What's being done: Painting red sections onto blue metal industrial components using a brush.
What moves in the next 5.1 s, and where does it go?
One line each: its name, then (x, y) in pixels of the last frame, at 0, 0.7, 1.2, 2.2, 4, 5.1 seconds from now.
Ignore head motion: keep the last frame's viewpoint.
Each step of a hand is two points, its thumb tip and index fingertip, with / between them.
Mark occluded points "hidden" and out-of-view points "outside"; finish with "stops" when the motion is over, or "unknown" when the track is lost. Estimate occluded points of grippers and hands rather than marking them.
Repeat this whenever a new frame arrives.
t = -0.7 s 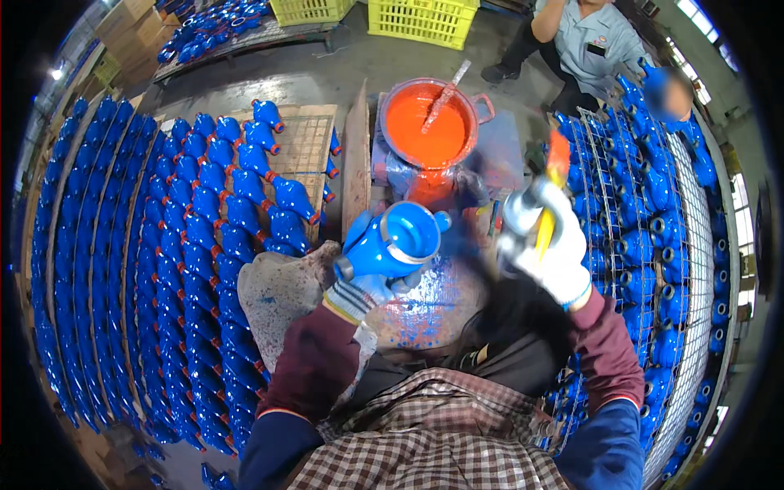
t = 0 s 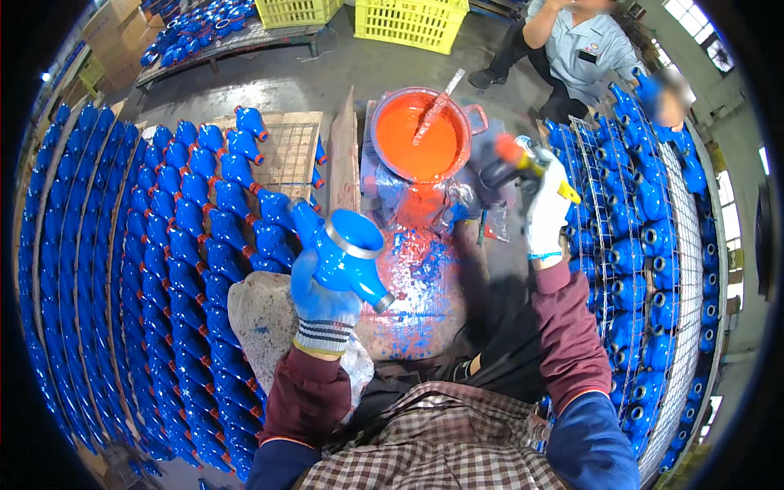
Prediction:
blue metal valve housing: (344, 255) (322, 265) (455, 341) (448, 335) (460, 349) (485, 342)
yellow-handled paintbrush: (537, 168) (462, 176) (559, 276) (560, 374) (520, 282) (561, 289)
left hand: (301, 250)/(332, 219) (265, 255)/(340, 231) (466, 361)/(449, 323) (412, 328)/(444, 285) (401, 334)/(459, 325) (481, 367)/(497, 319)
right hand: (549, 163)/(538, 151) (458, 174)/(459, 174) (536, 273)/(549, 260) (537, 387)/(557, 370) (530, 288)/(515, 281) (539, 295)/(551, 285)

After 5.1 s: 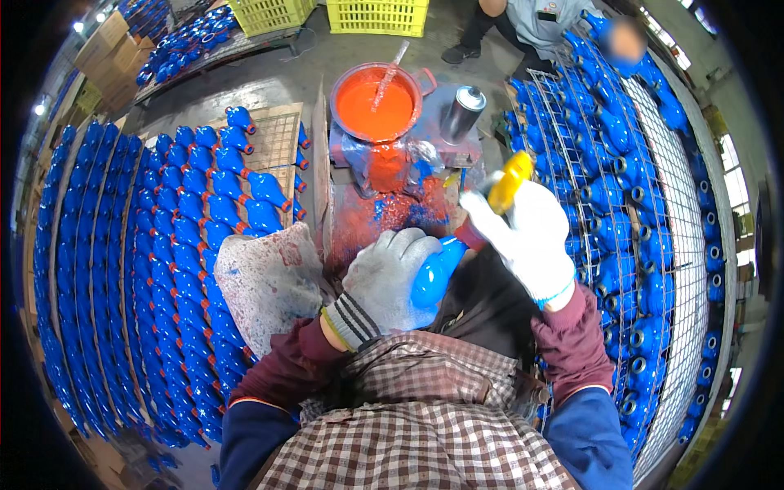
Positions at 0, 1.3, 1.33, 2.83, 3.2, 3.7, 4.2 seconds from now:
blue metal valve housing: (434, 272) (397, 271) (397, 274) (332, 201) (285, 169) (251, 157) (272, 148)
yellow-handled paintbrush: (495, 203) (530, 232) (529, 236) (550, 222) (566, 210) (558, 211) (566, 218)
left hand: (436, 301)/(440, 245) (407, 294)/(383, 248) (406, 291)/(379, 250) (302, 184)/(320, 180) (266, 159)/(285, 147) (275, 146)/(265, 150) (274, 156)/(256, 161)
right hand: (471, 211)/(483, 201) (551, 225)/(545, 213) (553, 226)/(545, 214) (572, 211)/(562, 212) (587, 205)/(576, 203) (589, 211)/(588, 206) (568, 213)/(577, 209)

